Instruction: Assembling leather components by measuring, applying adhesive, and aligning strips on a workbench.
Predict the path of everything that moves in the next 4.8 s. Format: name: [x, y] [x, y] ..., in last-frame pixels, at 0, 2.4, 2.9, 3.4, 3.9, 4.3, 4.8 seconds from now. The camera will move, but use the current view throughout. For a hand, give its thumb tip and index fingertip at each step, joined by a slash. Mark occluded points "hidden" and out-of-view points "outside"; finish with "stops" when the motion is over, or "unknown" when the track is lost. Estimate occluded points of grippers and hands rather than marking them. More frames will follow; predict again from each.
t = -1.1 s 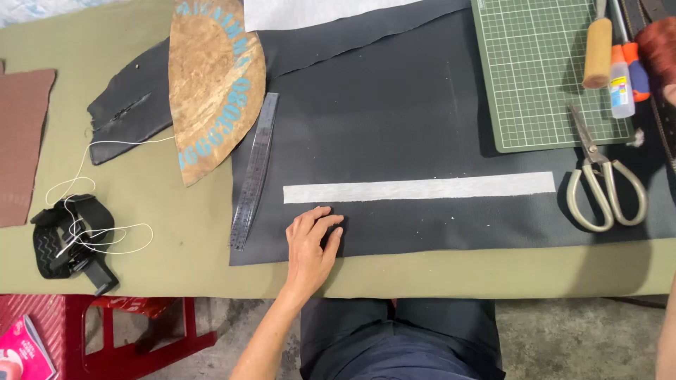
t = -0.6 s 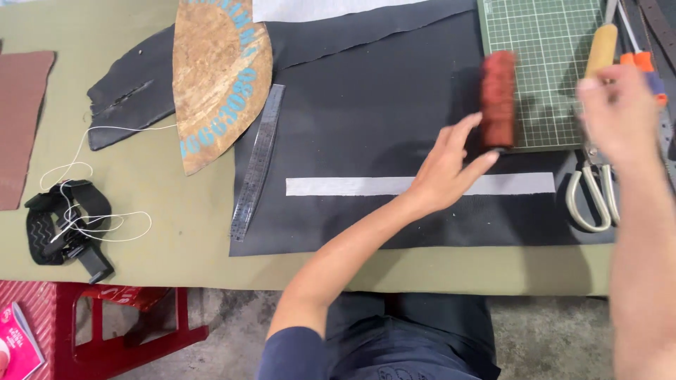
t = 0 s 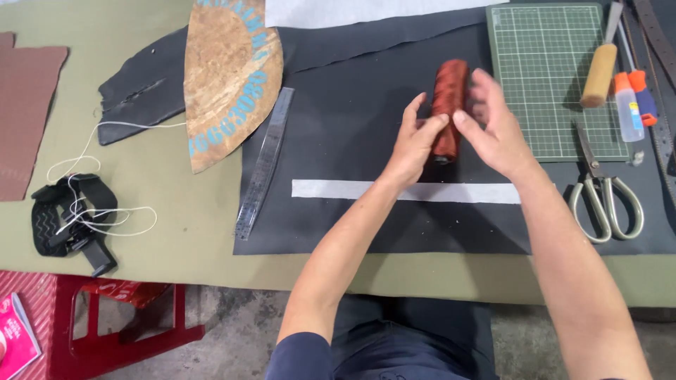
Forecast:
reddish-brown thread spool: [448, 109] outside stops
glue bottle with orange cap: [627, 109] [627, 109] [616, 90] [632, 108] [433, 196] [429, 171] [446, 150]
left hand: [450, 114]/[429, 94] [371, 193]/[374, 172] [439, 252]/[432, 209] [430, 243]/[429, 213] [444, 191]/[447, 169] [421, 185]/[416, 167] [394, 173]/[395, 158]
right hand: [457, 116]/[473, 74] [663, 97]/[668, 73] [599, 112]/[619, 111] [654, 118]/[649, 118] [491, 186]/[475, 186] [439, 163]/[429, 163] [442, 147]/[437, 149]

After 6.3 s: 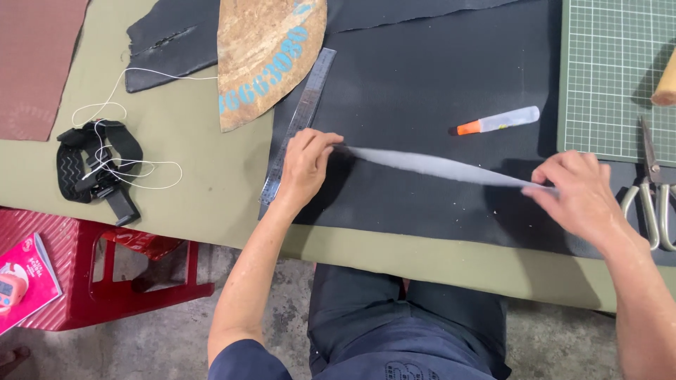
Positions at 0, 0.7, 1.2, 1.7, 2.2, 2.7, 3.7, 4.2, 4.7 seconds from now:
glue bottle with orange cap: [497, 121] [497, 121] [526, 158] [670, 138] [658, 128] stops
black leather strip with white backing: [444, 168] [453, 185] [460, 185] [463, 191] stops
green gridded cutting mat: [625, 76] [625, 76] [625, 76] [625, 76] [638, 68] [614, 67] [454, 79] stops
clear plastic ruler: [299, 127] [299, 127] [299, 127] [299, 127] [299, 127] [299, 127] [299, 127] [294, 122] [431, 129]
left hand: [326, 145]/[340, 141] [305, 183]/[323, 178] [342, 177]/[349, 155] [347, 170]/[348, 145] [578, 111]/[563, 82] [565, 108]/[594, 74] [461, 172]/[465, 147] [297, 137]/[293, 109] [414, 137]/[443, 120]
right hand: [529, 194]/[538, 187] [620, 213]/[587, 195] [544, 171]/[544, 155] outside [630, 173]/[668, 152] [668, 166]/outside [650, 161]/[669, 141] [496, 164]/[516, 126] [502, 160]/[512, 132]

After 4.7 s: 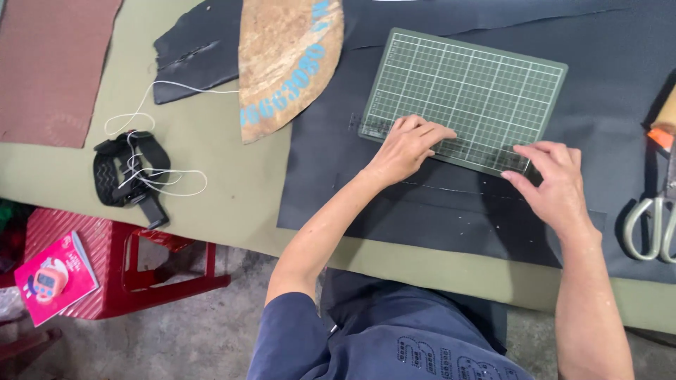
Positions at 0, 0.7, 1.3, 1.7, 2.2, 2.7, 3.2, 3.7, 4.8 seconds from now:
clear plastic ruler: [439, 145] [444, 152] [446, 148] [448, 154] [448, 156] [448, 156] [453, 164] [432, 194] [430, 195]
left hand: [423, 150]/[451, 137] [432, 159]/[445, 149] [382, 148]/[377, 114] [379, 152]/[378, 131] [379, 151]/[375, 131] [379, 152]/[376, 131] [379, 150]/[382, 138] [359, 192]/[362, 172] [358, 191]/[356, 171]
right hand: [507, 175]/[517, 149] [508, 182]/[519, 162] [508, 182]/[517, 164] [515, 183]/[520, 165] [516, 184]/[521, 166] [515, 184]/[522, 165] [520, 185]/[521, 178] [507, 210]/[503, 198] [494, 217]/[498, 194]

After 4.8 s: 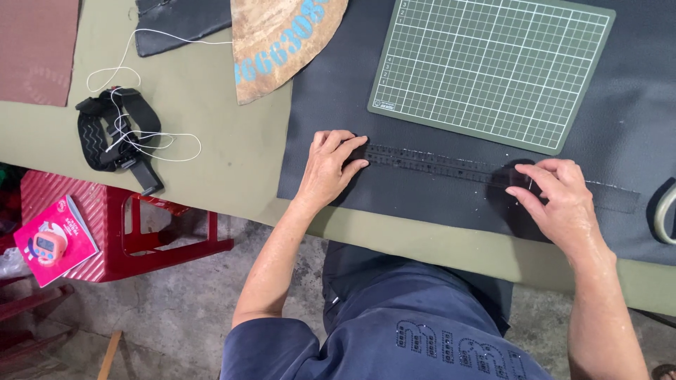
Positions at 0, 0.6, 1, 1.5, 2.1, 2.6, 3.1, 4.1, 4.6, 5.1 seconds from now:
black leather strip with white backing: [486, 176] [486, 176] [486, 176] [486, 172] [486, 162] [465, 150] [438, 166] [415, 168] [413, 169] [412, 164]
clear plastic ruler: [444, 167] [443, 166] [443, 165] [444, 164] [446, 151] [446, 142] [414, 158] [372, 161] [369, 160] [381, 153]
left hand: [365, 161]/[363, 139] [369, 160]/[364, 140] [363, 153]/[367, 137] [361, 153]/[370, 144] [365, 124]/[369, 117] [353, 103]/[351, 85] [326, 131]/[323, 116] [377, 170]/[376, 145] [371, 169]/[380, 153] [378, 151]/[394, 143]
right hand: [512, 192]/[519, 168] [512, 189]/[519, 167] [513, 190]/[518, 168] [518, 178]/[516, 171] [525, 167]/[523, 171] [543, 168]/[544, 171] [505, 175]/[507, 177] [448, 248]/[475, 198] [509, 161]/[519, 159] [524, 202]/[546, 178]

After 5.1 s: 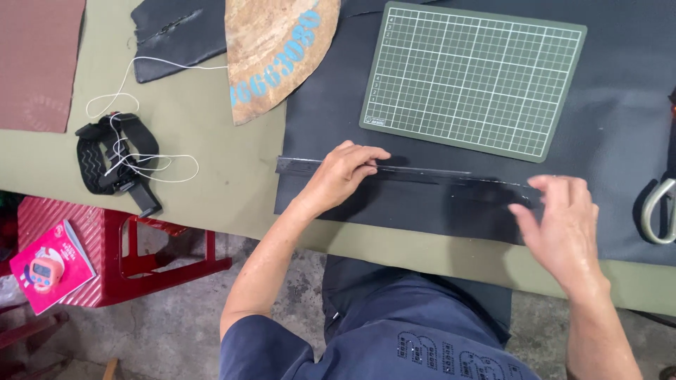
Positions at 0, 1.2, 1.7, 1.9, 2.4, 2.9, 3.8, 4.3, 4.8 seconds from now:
green gridded cutting mat: [472, 79] [469, 79] [501, 98] [514, 149] [523, 195] stops
clear plastic ruler: [374, 167] [341, 125] [326, 74] [355, 104] [379, 177] [380, 167] [377, 163] stops
left hand: [371, 165]/[386, 157] [357, 136]/[352, 122] [344, 93]/[350, 76] [338, 138]/[350, 113] [365, 191]/[371, 164] [403, 174]/[406, 148] [438, 150]/[436, 121] [440, 150]/[436, 122] [436, 148]/[430, 122]
right hand: [514, 210]/[533, 185] [489, 65]/[519, 14] [567, 44]/[585, 63] [599, 140]/[602, 153] [590, 226]/[607, 227] [502, 167]/[507, 145] [468, 123]/[475, 107] stops

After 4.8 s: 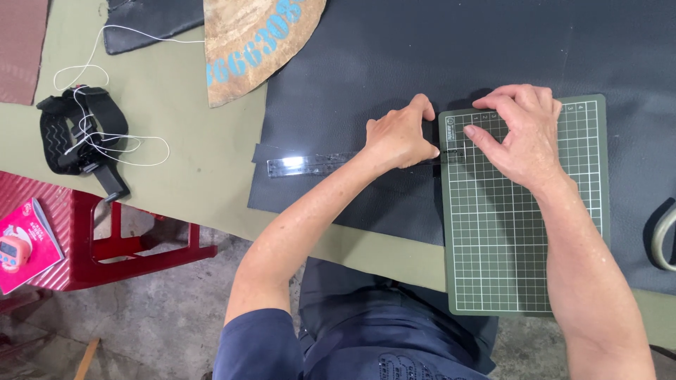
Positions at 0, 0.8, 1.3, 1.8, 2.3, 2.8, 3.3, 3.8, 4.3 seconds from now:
clear plastic ruler: [365, 161] [366, 156] [365, 156] [398, 173] [466, 182] [503, 215] [536, 218] [544, 228] [472, 166]
left hand: [430, 151]/[426, 122] [420, 152]/[424, 154] [430, 149]/[431, 155] [474, 166]/[469, 172] [512, 163]/[503, 172] [496, 181]/[489, 165] [445, 215]/[446, 175] [446, 231]/[443, 196] [457, 151]/[464, 150]
right hand: [466, 129]/[476, 108] [548, 121]/[561, 100] [582, 179]/[608, 157] [522, 201]/[528, 181] [521, 203]/[502, 187] [514, 188]/[505, 190] [474, 208]/[467, 220] [481, 215]/[475, 221] [478, 156]/[484, 157]

